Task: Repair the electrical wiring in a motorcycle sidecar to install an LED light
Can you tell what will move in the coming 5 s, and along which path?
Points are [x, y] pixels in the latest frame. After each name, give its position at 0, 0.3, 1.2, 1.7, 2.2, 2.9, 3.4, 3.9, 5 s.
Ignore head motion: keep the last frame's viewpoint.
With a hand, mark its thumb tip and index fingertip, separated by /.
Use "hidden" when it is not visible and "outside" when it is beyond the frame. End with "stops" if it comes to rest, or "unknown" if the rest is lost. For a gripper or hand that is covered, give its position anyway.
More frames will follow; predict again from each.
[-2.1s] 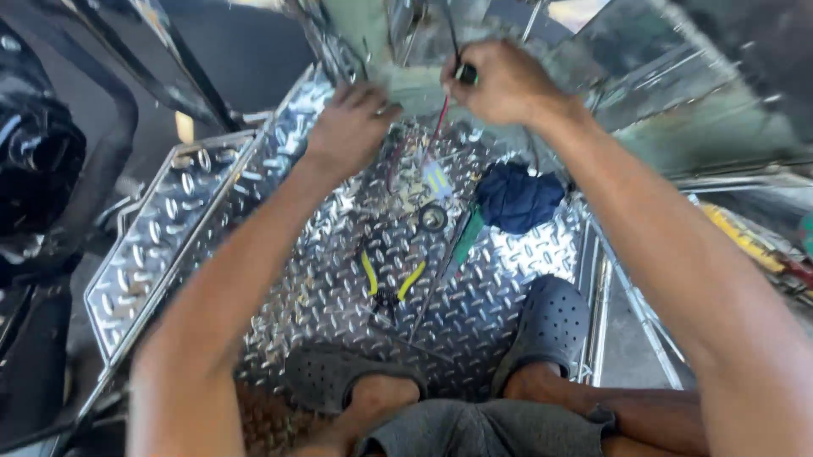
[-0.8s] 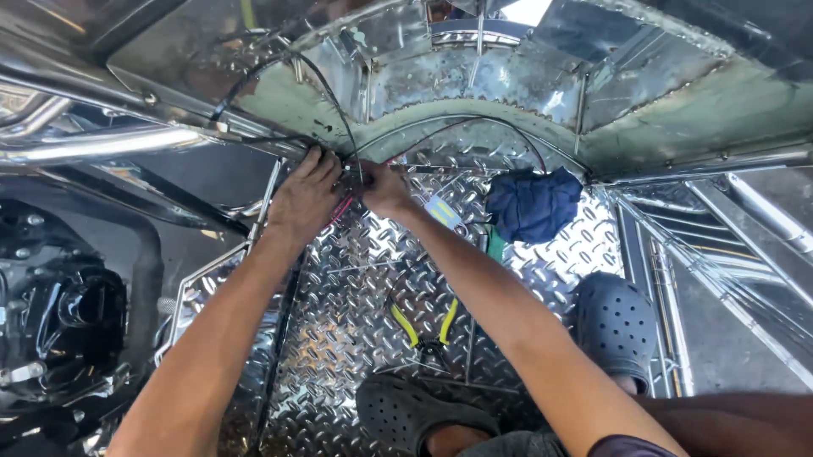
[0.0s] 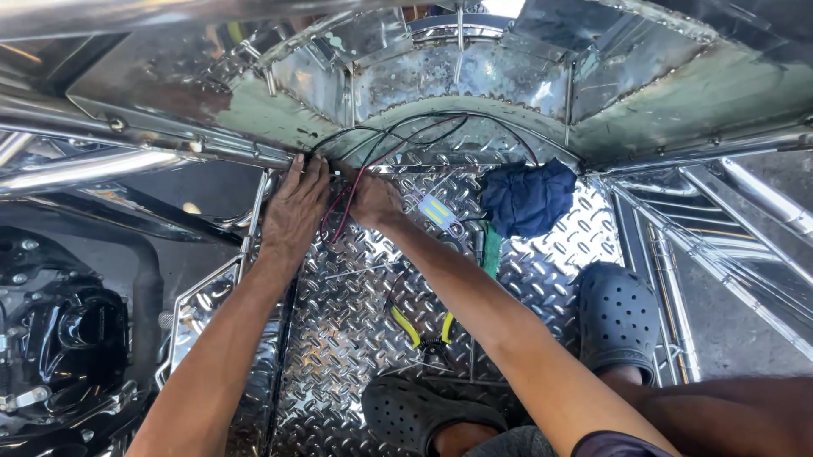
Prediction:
green lighter: hidden hidden hidden [484, 277] hidden hidden [385, 212] [399, 289] [378, 276]
black cable with red and black leads: [360, 168] [356, 170] [409, 138] stops
small translucent glue stick stub: hidden hidden hidden hidden hidden [358, 433] [349, 422] [352, 286] [350, 283]
yellow-handled wire stripper pliers: [431, 344] [431, 344] [431, 344] [431, 344] [431, 341] [460, 316] stops
left hand: [320, 206]/[327, 183] [316, 202]/[327, 181] [324, 241]/[331, 219] [356, 351]/[360, 338] [354, 439]/[350, 419] [357, 435]/[352, 419] [354, 433]/[349, 416] [353, 301]/[342, 291] [351, 289]/[341, 282]
right hand: [337, 194]/[341, 188] [356, 208]/[362, 201] [446, 292]/[449, 286] [478, 290]/[482, 281] [448, 325]/[437, 325] [472, 285]/[474, 274] [376, 218]/[374, 211] [363, 287]/[358, 275] [352, 293]/[365, 278]

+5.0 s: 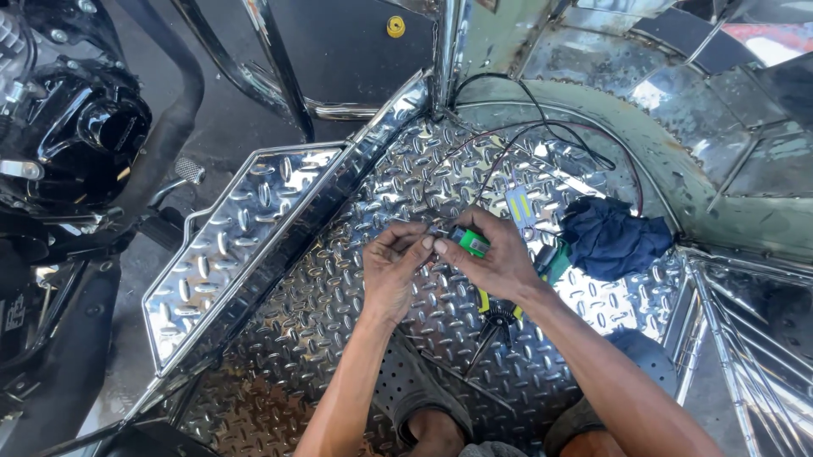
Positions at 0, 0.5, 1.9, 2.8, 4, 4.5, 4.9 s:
left hand: [434, 240]/[423, 227] [439, 242]/[438, 234] [440, 252]/[430, 241] stops
right hand: [437, 244]/[453, 237] [445, 250]/[461, 236] [453, 255]/[468, 232] stops

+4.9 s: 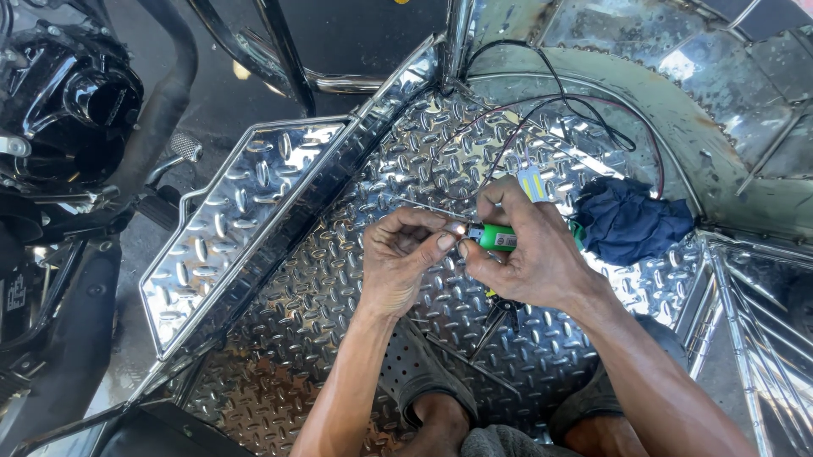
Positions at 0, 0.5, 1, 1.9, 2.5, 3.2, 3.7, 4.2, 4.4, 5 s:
green lighter: [495, 237] [493, 237] [494, 237] [495, 235] [494, 237] [494, 236] [494, 237] [493, 237] [492, 237] [499, 221]
right hand: [465, 244]/[484, 219] [462, 241]/[484, 214] [461, 242]/[483, 215] [465, 243]/[485, 215] [465, 244]/[484, 214] [465, 244]/[482, 215] [467, 245]/[482, 214] [463, 242]/[481, 213] [465, 244]/[480, 215] [460, 229]/[458, 210]

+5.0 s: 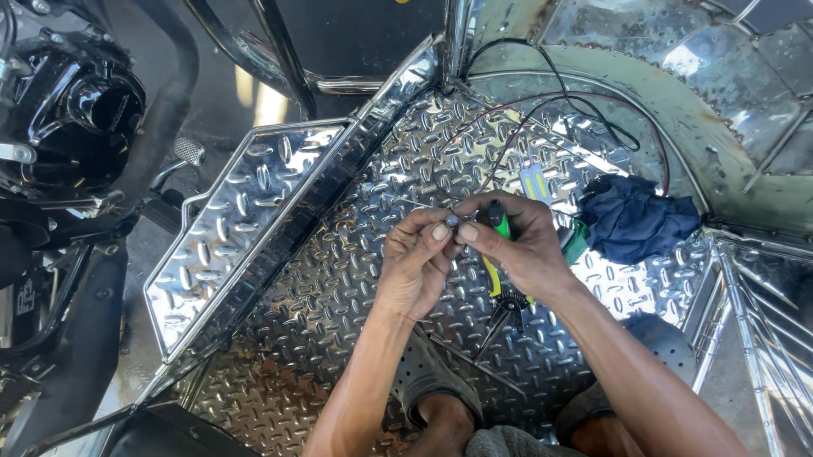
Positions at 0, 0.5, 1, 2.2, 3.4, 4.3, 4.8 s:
green lighter: [499, 222] [498, 221] [504, 216] [450, 292] stops
black cable with red and black leads: [559, 96] [559, 96] [559, 96] [559, 96] [559, 96] [559, 96] [565, 115]
small translucent glue stick stub: [451, 220] [455, 219] [466, 199] [474, 84] hidden hidden hidden
left hand: [446, 229]/[444, 217] [451, 231]/[444, 223] [502, 244]/[478, 225] [451, 307]/[442, 291] stops
right hand: [459, 230]/[458, 211] [462, 229]/[463, 213] [468, 207]/[472, 197] [480, 84]/[473, 76] [463, 77]/[468, 64] [463, 76]/[486, 66] [496, 100]/[504, 93]

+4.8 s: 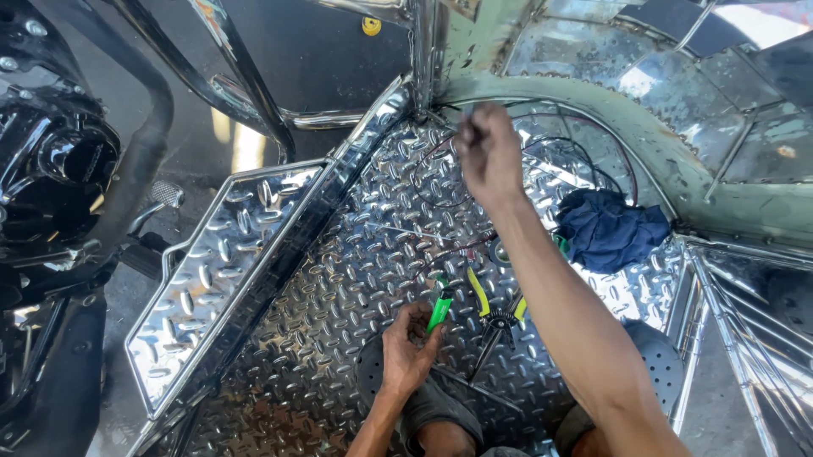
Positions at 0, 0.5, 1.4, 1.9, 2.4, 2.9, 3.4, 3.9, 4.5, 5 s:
black cable with red and black leads: [533, 140] [552, 140] [525, 120] [522, 116] [523, 114] [532, 115] [528, 115] [530, 119] [546, 117] [552, 117]
right hand: [468, 129]/[476, 123] [460, 126]/[456, 122] [438, 124]/[434, 106] [437, 130]/[436, 107] [433, 130]/[433, 103] [434, 133]/[435, 102] [437, 133]/[433, 103] [439, 135]/[433, 103] [448, 140]/[442, 105] [449, 139]/[460, 104]

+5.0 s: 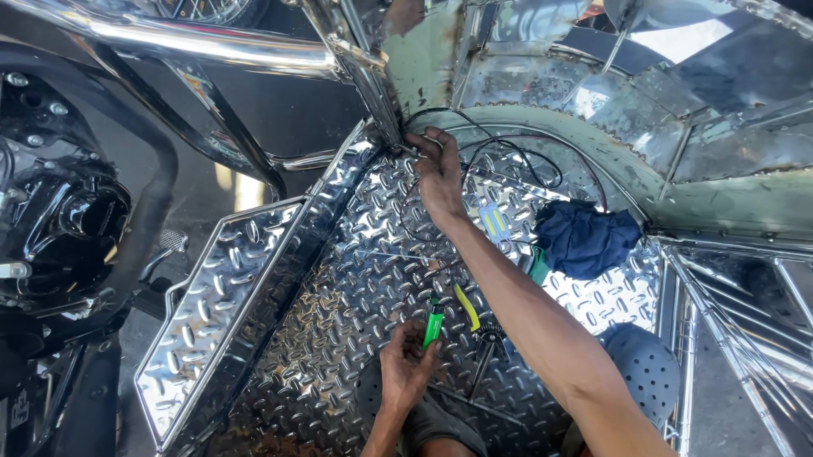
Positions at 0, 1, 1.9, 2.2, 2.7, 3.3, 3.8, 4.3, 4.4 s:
black cable with red and black leads: [490, 138] [495, 141] [479, 142] [451, 137] [444, 149] [425, 143] [415, 143] [411, 129] [401, 128]
left hand: [437, 342]/[426, 328] [439, 343]/[429, 328] [439, 344]/[427, 328] [439, 344]/[429, 328] [424, 328]/[423, 311] stops
right hand: [418, 165]/[424, 133] [416, 176]/[434, 129] [477, 148]/[480, 136] [444, 144]/[444, 129] [421, 114]/[405, 102] [417, 124]/[396, 90] [386, 97]/[388, 94] [399, 85]/[393, 91] [398, 81]/[395, 88]

